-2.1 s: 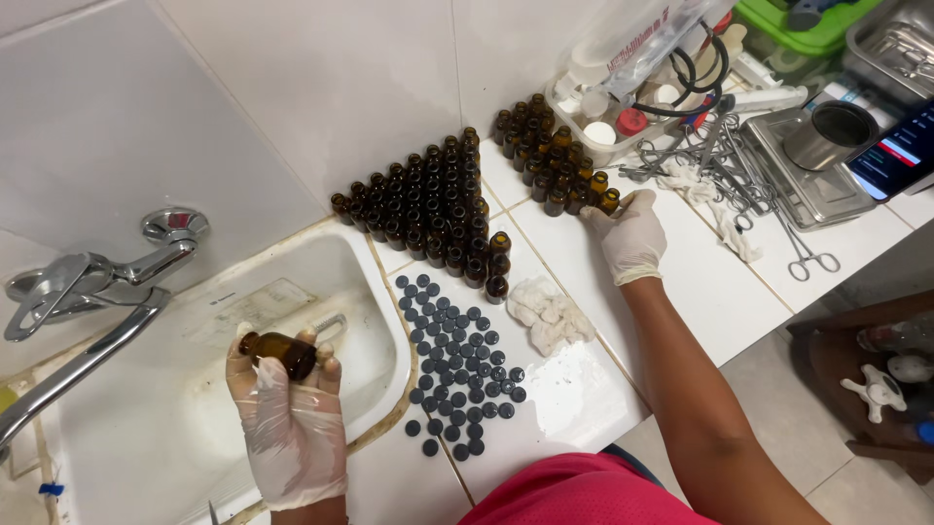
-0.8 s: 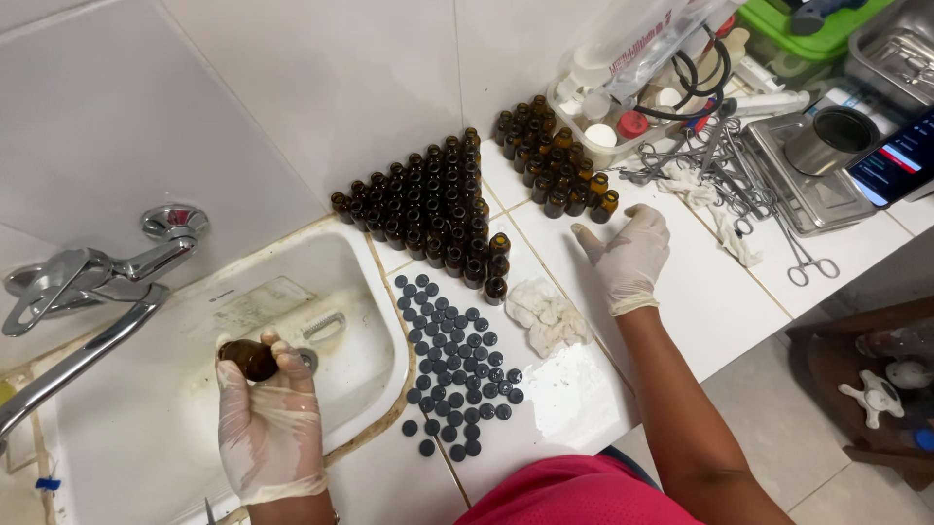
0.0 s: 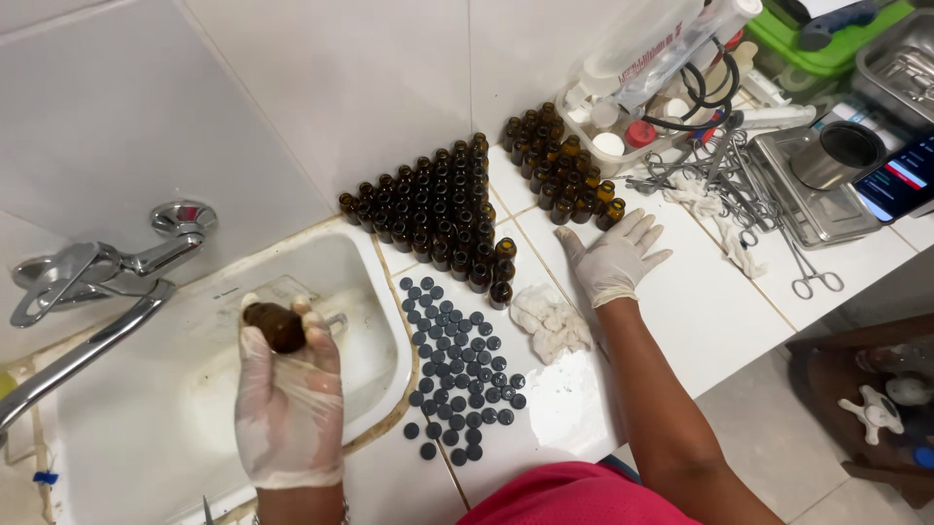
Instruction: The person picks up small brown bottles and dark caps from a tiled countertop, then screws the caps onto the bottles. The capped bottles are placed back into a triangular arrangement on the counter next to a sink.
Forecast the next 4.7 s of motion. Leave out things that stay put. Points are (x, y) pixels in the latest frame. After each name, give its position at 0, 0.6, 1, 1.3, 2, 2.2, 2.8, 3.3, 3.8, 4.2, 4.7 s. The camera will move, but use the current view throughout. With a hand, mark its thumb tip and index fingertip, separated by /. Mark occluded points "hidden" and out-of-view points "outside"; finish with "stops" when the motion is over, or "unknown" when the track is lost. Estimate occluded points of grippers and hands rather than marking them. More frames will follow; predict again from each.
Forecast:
small brown glass bottle: (274, 325) (353, 327) (328, 332) (331, 344) (336, 339) (342, 343) (328, 342) (339, 338) (350, 334) (359, 331) (381, 333)
small brown glass bottle: (505, 251) (505, 251) (521, 243) (551, 270) (476, 309) (405, 336) (397, 340) (400, 339) (418, 343) (409, 338) (540, 292)
left hand: (251, 333)/(251, 298) (347, 333)/(332, 296) (317, 340)/(302, 310) (321, 352)/(305, 321) (364, 342)/(325, 309) (356, 347)/(338, 315) (342, 344)/(354, 316) (347, 343)/(366, 321) (382, 346)/(388, 330) (368, 331)/(382, 311) (402, 344)/(375, 307)
right hand: (560, 228)/(642, 213) (522, 231)/(505, 234) (523, 249)/(517, 233) (558, 275)/(550, 255) (453, 339)/(449, 291) (391, 366)/(380, 314) (386, 367)/(376, 322) (391, 361)/(381, 318) (392, 359)/(389, 323) (394, 364)/(391, 302) (527, 304)/(550, 269)

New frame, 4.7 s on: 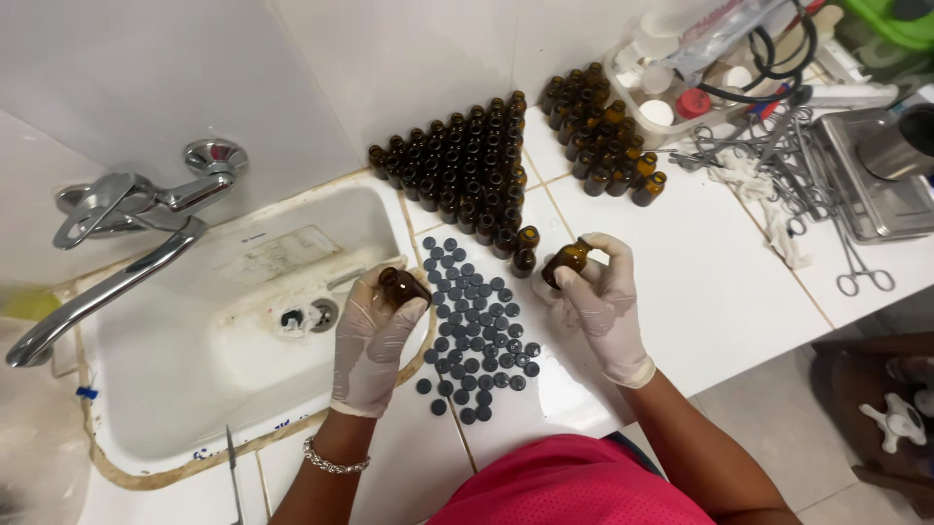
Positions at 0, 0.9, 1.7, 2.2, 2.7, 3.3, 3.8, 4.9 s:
small brown glass bottle: (403, 287) (621, 209) (624, 196) stops
small brown glass bottle: (566, 262) (795, 253) (718, 276) (748, 240) (745, 235) (740, 246) (705, 245) (633, 291)
crumpled white cloth: (559, 302) (559, 302) (559, 266) (574, 213) (544, 191) (551, 202) (602, 298) (594, 317)
left hand: (423, 301)/(399, 262) (634, 222)/(613, 201) (607, 327)/(587, 299) (581, 269)/(580, 227) (562, 233)/(542, 192) (571, 230)/(556, 200) (622, 335)/(617, 307) (542, 237)/(531, 232)
right hand: (553, 273)/(580, 239) (796, 261)/(836, 227) (716, 297)/(743, 259) (744, 262)/(778, 224) (732, 258)/(757, 223) (730, 269)/(754, 232) (689, 259)/(703, 230) (618, 301)/(647, 281)

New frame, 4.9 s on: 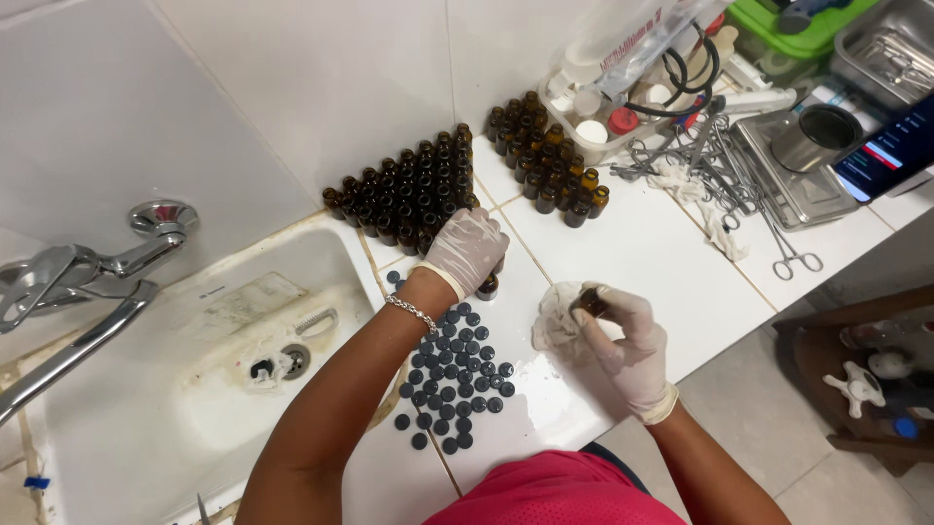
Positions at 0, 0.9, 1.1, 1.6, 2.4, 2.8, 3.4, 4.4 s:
small brown glass bottle: (591, 303) (590, 294) (583, 291) (518, 267) (486, 262) (479, 265) (475, 244) (598, 260)
small brown glass bottle: (493, 262) (546, 319) (528, 310) (481, 292) (466, 291) (464, 293) (456, 300) (275, 306)
left hand: (502, 258)/(491, 255) (542, 335)/(551, 295) (532, 326)/(528, 290) (492, 305)/(477, 257) (478, 307)/(462, 263) (476, 306)/(460, 263) (471, 304)/(457, 264) (285, 325)/(217, 292)
right hand: (579, 314)/(603, 292) (587, 305)/(613, 281) (571, 302)/(593, 277) (506, 286)/(515, 241) (488, 264)/(470, 265) (485, 266)/(462, 267) (461, 271)/(444, 280) (583, 271)/(600, 245)

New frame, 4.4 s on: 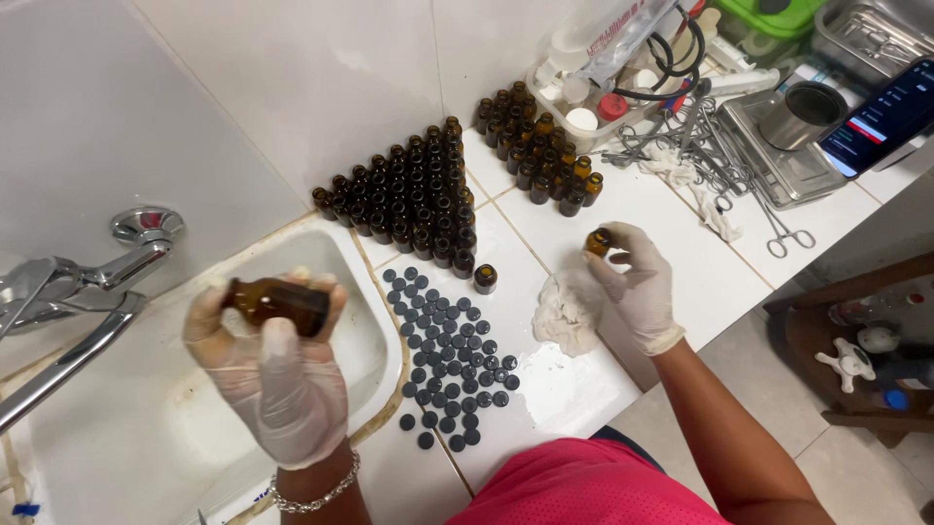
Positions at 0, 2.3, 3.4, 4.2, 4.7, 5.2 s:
small brown glass bottle: (601, 244) hidden (550, 206) stops
small brown glass bottle: (280, 305) (239, 369) (139, 352) (344, 304) (347, 321) (345, 312)
small brown glass bottle: (485, 279) (485, 279) (485, 279) (485, 281) (390, 318) (394, 322)
crumpled white cloth: (568, 312) (489, 180) (499, 249) (539, 303) stops
left hand: (293, 323)/(219, 292) (224, 403)/(144, 361) (149, 368)/(67, 346) (340, 305)/(310, 278) (347, 328)/(332, 301) (354, 319)/(361, 298)
right hand: (587, 257)/(603, 229) (488, 188)/(497, 189) (497, 272)/(486, 260) (475, 303)/(474, 266) (389, 342)/(375, 291) (387, 342)/(372, 296)

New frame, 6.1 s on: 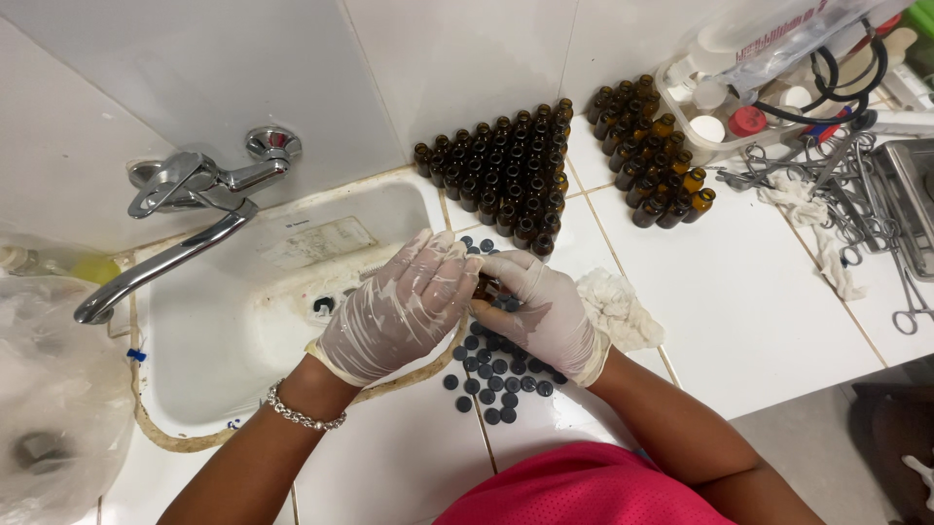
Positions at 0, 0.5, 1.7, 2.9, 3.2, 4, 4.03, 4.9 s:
small brown glass bottle: hidden hidden (577, 137) (580, 117) stops
small brown glass bottle: (487, 289) (490, 288) (626, 305) (660, 255) (645, 258) (676, 253) (665, 264) (649, 279)
small brown glass bottle: (563, 109) (563, 109) (563, 109) hidden hidden (584, 58) (588, 56) (607, 291)
left hand: (469, 286)/(477, 268) (470, 290)/(480, 270) (587, 155)/(585, 123) (572, 104)/(578, 108) (547, 102)/(553, 102) (586, 79)/(580, 73) (591, 75)/(584, 68) (609, 290)/(609, 278)
right hand: (467, 304)/(467, 259) (469, 307)/(472, 248) (644, 310)/(658, 273) (670, 262)/(694, 224) (660, 261)/(683, 224) (687, 263)/(710, 226) (678, 271)/(698, 235) (671, 287)/(687, 253)

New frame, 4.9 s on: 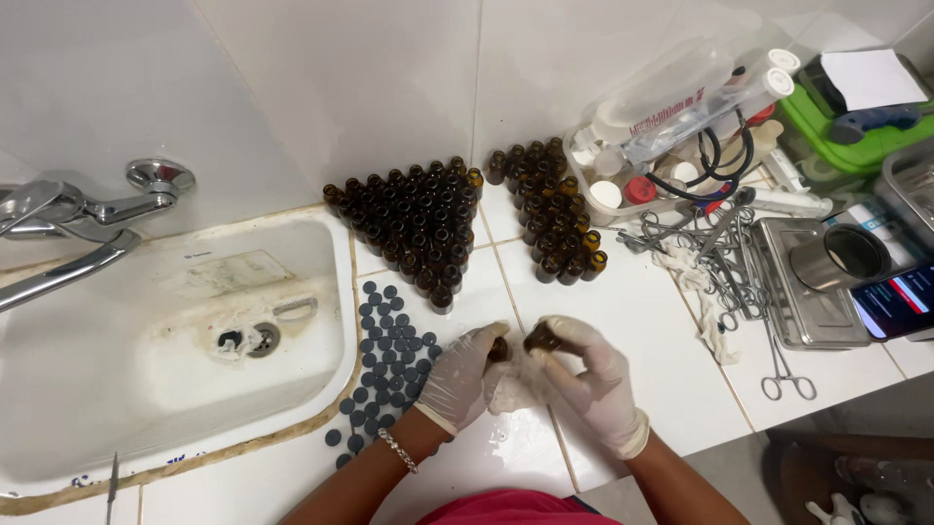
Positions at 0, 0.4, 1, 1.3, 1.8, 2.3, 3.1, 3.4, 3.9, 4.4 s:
small brown glass bottle: (543, 338) (519, 317) (476, 316) (472, 321) (464, 324) (458, 329) (455, 316) (462, 328) (549, 287) (514, 201)
small brown glass bottle: (498, 350) (444, 335) (436, 348) (435, 354) (431, 356) (432, 353) (427, 358) (423, 359) (344, 336) (312, 301)
left hand: (502, 349)/(503, 336) (463, 347)/(451, 316) (443, 358)/(438, 319) (446, 362)/(438, 322) (443, 362)/(434, 323) (446, 360)/(433, 324) (444, 360)/(436, 328) (438, 360)/(427, 329) (316, 326)/(305, 309) (286, 301)/(294, 283)
right hand: (551, 353)/(564, 321) (509, 340)/(531, 284) (471, 328)/(451, 313) (470, 329)/(446, 318) (459, 334)/(434, 323) (457, 334)/(429, 326) (437, 354)/(421, 339) (455, 339)/(445, 319) (528, 301)/(548, 264) (504, 220)/(513, 190)

